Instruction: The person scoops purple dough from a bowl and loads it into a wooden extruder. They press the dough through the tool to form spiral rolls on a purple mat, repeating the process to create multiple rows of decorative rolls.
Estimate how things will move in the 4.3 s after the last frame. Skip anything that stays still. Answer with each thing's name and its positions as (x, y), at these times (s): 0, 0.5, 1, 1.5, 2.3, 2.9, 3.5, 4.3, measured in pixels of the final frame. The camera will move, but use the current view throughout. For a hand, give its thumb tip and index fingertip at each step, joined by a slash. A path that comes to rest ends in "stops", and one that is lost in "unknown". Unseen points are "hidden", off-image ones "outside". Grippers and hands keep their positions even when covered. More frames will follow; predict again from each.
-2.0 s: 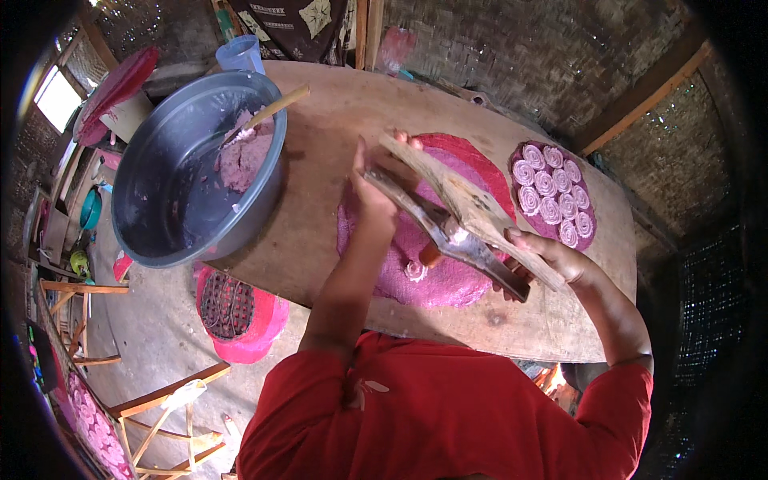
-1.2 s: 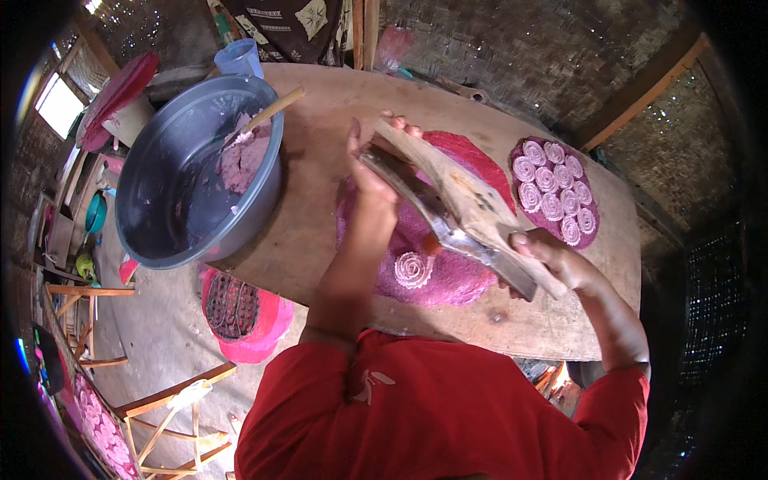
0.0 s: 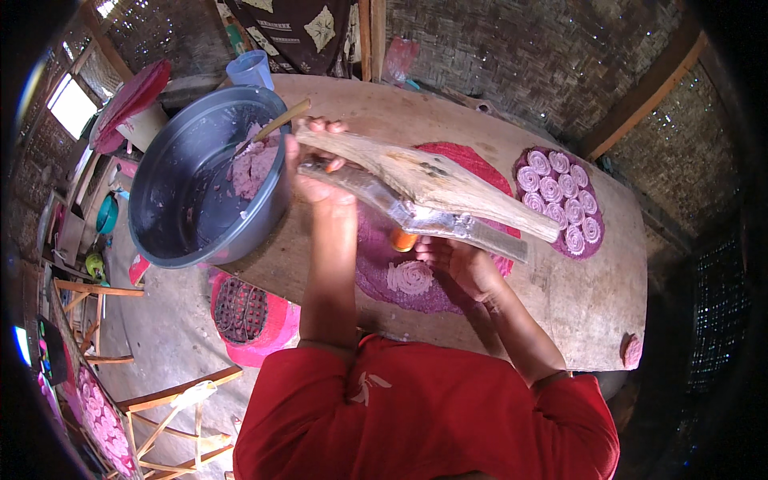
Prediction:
light wooden plunger with white piston: (427, 180) (313, 237) (302, 238) (301, 234) (302, 236) (302, 236) (304, 236) (430, 227)
orange extruder barrel with wooden handle: (412, 221) (276, 265) (273, 271) (272, 267) (273, 268) (273, 270) (273, 268) (391, 259)
left hand: (289, 138)/(303, 124) (169, 236)/(290, 212) (205, 206)/(281, 202) (206, 202)/(276, 196) (209, 206)/(279, 199) (211, 207)/(283, 199) (210, 204)/(279, 196) (258, 101)/(343, 121)
right hand: (449, 230)/(424, 231) (390, 272)/(395, 267) (396, 266)/(401, 261) (423, 232)/(413, 239) (399, 258)/(395, 258) (399, 279)/(396, 274) (429, 300)/(428, 293) (498, 301)/(457, 274)

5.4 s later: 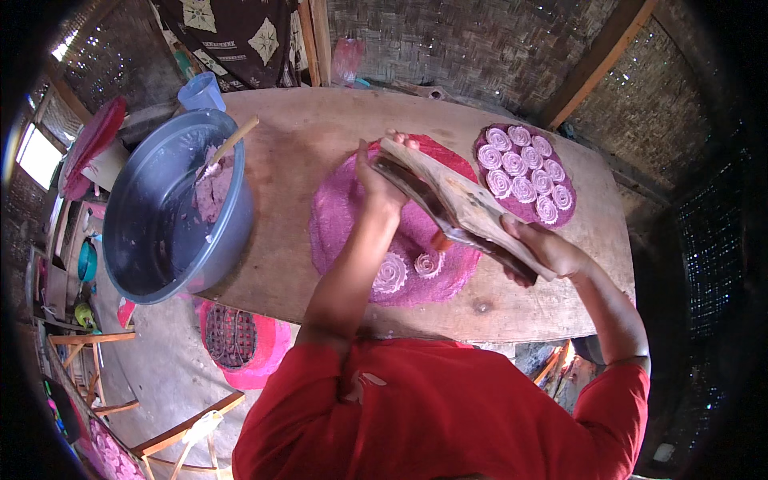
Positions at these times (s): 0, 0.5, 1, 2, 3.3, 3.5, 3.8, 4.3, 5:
light wooden plunger with white piston: (466, 204) (457, 207) (476, 228) (483, 197) (492, 194) (482, 193) (479, 215) (482, 223) (480, 213)
orange extruder barrel with wooden handle: (449, 232) (436, 234) (457, 253) (461, 224) (476, 218) (462, 216) (462, 240) (464, 245) (457, 240)
left hand: (356, 139)/(386, 135) (349, 136)/(377, 135) (378, 159)/(391, 161) (384, 115)/(419, 127) (410, 132)/(419, 137) (394, 128)/(403, 134) (393, 152)/(403, 156) (397, 155)/(404, 160) (371, 116)/(380, 134)
right hand: (506, 218)/(503, 268) (500, 223)/(497, 272) (517, 232)/(475, 257) (526, 214)/(500, 250) (523, 203)/(531, 248) (510, 202)/(515, 247) (510, 222)/(517, 269) (505, 235)/(473, 247) (463, 245)/(468, 221)

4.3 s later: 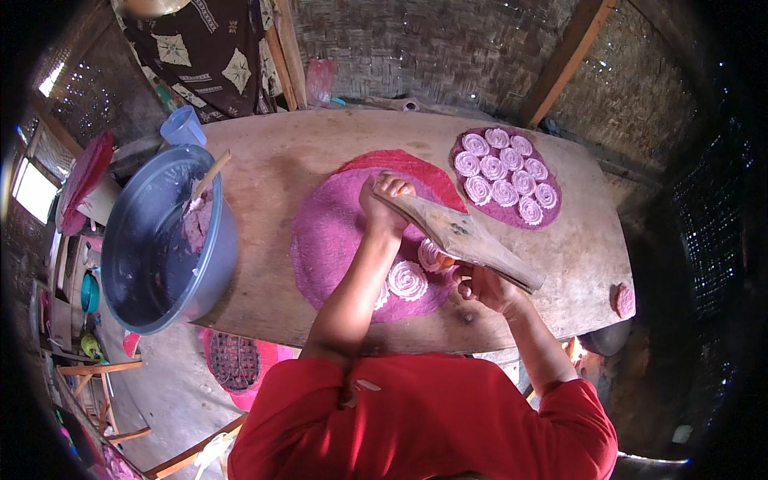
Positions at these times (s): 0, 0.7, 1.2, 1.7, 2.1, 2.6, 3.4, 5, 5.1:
light wooden plunger with white piston: (458, 234) (454, 226) (443, 306) (308, 400) (157, 181) (90, 173) (23, 252) stops
orange extruder barrel with wooden handle: (445, 257) (433, 255) (406, 309) (392, 323) (195, 238) (57, 220) (92, 200) (113, 177) (114, 175)
flat wooden spatula: (208, 178) (208, 178) (208, 178) (208, 178) (208, 178) (208, 178) (196, 237) (167, 147) (159, 139)
left hand: (371, 174)/(377, 178) (336, 140)/(344, 158) (427, 314)/(432, 293) (390, 341)/(382, 344) (203, 266)/(203, 258) (59, 203)/(59, 191) (104, 195)/(98, 189) (113, 175)/(104, 167) (112, 173)/(104, 166)
right hand: (484, 243)/(454, 257) (444, 257)/(447, 232) (473, 302)/(466, 298) (367, 289)/(334, 246) (77, 204)/(73, 160) (181, 121)/(188, 138) (191, 239)/(204, 231) (178, 157)/(174, 144) (171, 147)/(163, 132)

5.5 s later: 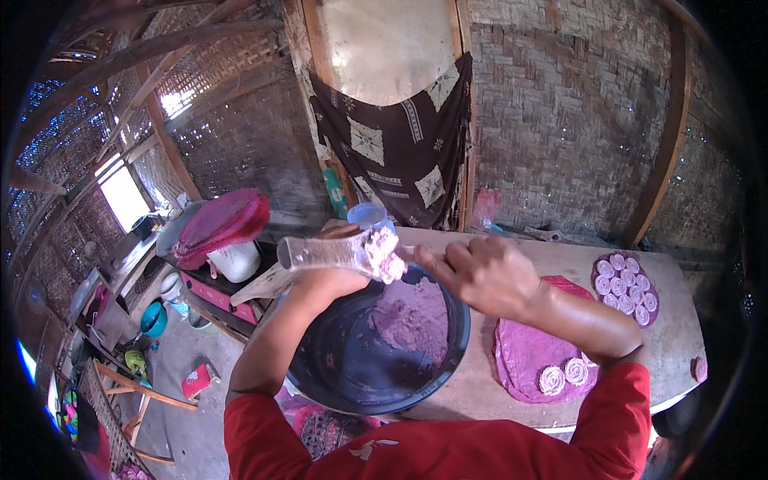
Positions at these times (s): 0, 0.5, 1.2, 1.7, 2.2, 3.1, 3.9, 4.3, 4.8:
light wooden plunger with white piston: (269, 282) (269, 282) (269, 282) (269, 282) (269, 282) (269, 282) (624, 285) (648, 294) (676, 272)
orange extruder barrel with wooden handle: (358, 253) (351, 252) (353, 269) (343, 260) (345, 244) (280, 215) (430, 341) (526, 357) (636, 328)
flat wooden spatula: (406, 253) (414, 250) (407, 261) (408, 255) (382, 215) (414, 298) (434, 295) stops
left hand: (380, 254)/(375, 238) (365, 256)/(363, 239) (369, 264)/(362, 249) (366, 264)/(355, 251) (359, 240)/(351, 229) (293, 213)/(284, 196) (459, 338)/(448, 321) (564, 369)/(560, 338) (646, 271)/(638, 215)
right hand: (458, 264)/(425, 247) (471, 265)/(438, 241) (457, 282)/(424, 259) (461, 271)/(429, 247) (427, 270)/(417, 237) (435, 300)/(426, 287) (556, 318)/(548, 266) (586, 369)/(583, 300) (688, 314)/(626, 358)

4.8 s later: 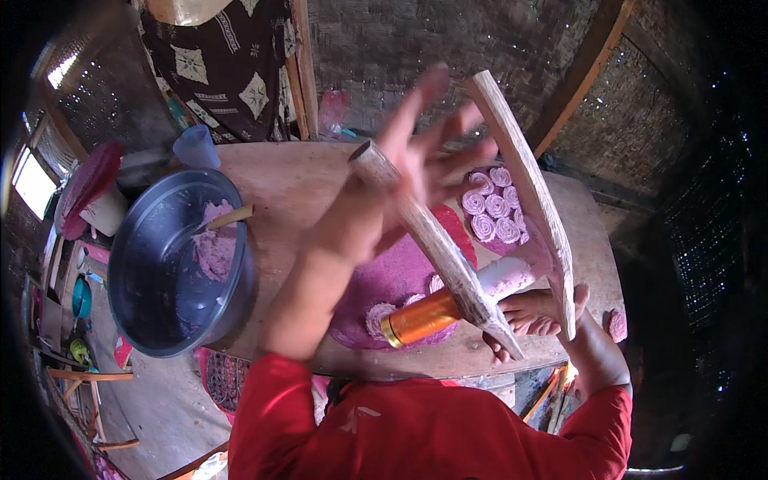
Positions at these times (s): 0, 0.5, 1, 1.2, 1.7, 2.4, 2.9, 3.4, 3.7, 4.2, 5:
light wooden plunger with white piston: (538, 216) (487, 182) (469, 165) (470, 164) (469, 165) (477, 170) (492, 178) (491, 173) (465, 148) (432, 155) (428, 148)
orange extruder barrel with wooden handle: (456, 294) (462, 230) (456, 219) (460, 225) (464, 224) (451, 210) (461, 214) (453, 217) (438, 195) (421, 200) (417, 195)
left hand: (425, 202)/(455, 96) (410, 145)/(436, 143) (383, 149)/(406, 144) (384, 148)/(411, 143) (391, 145)/(415, 143) (417, 200)/(431, 218) (418, 241)/(409, 237) (379, 121)/(419, 127) (376, 111)/(410, 110) (357, 139)/(373, 138) (355, 129)/(367, 131)
right hand: (585, 282)/(474, 319) (519, 216)/(483, 249) (499, 211)/(486, 238) (505, 210)/(494, 235) (508, 220)/(499, 243) (493, 220)/(483, 240) (504, 228)/(487, 246) (511, 224)/(485, 243) (488, 178)/(464, 209) (455, 184)/(451, 216) (451, 183)/(463, 219)

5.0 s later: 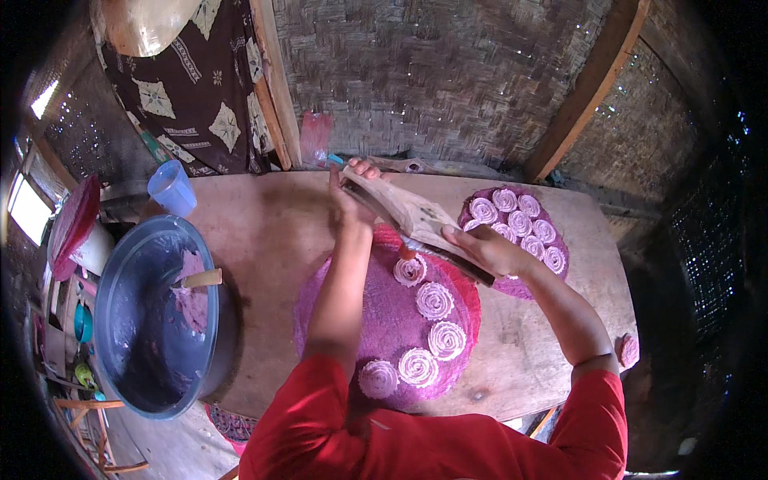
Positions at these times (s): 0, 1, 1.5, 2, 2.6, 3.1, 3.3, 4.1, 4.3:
light wooden plunger with white piston: (415, 216) (460, 221) (444, 273) (424, 291) (424, 304) (408, 297) (412, 292) (410, 290) (420, 286)
orange extruder barrel with wooden handle: (409, 242) (439, 240) (424, 302) (413, 317) (411, 329) (398, 323) (399, 319) (390, 315) (400, 308)
left hand: (335, 165)/(348, 167) (407, 276)/(403, 271) (328, 194)/(377, 192) (324, 230)/(342, 244) (315, 231)/(334, 249) (302, 227)/(330, 240) (339, 266)/(370, 269) (351, 296)/(357, 290) (373, 310)/(376, 310)
right hand: (449, 229)/(463, 266) (484, 236)/(469, 262) (488, 283)/(465, 312) (452, 291)/(458, 334) (456, 305)/(474, 348) (441, 305)/(454, 341) (448, 303)/(449, 340) (442, 307)/(434, 338) (453, 305)/(438, 330)

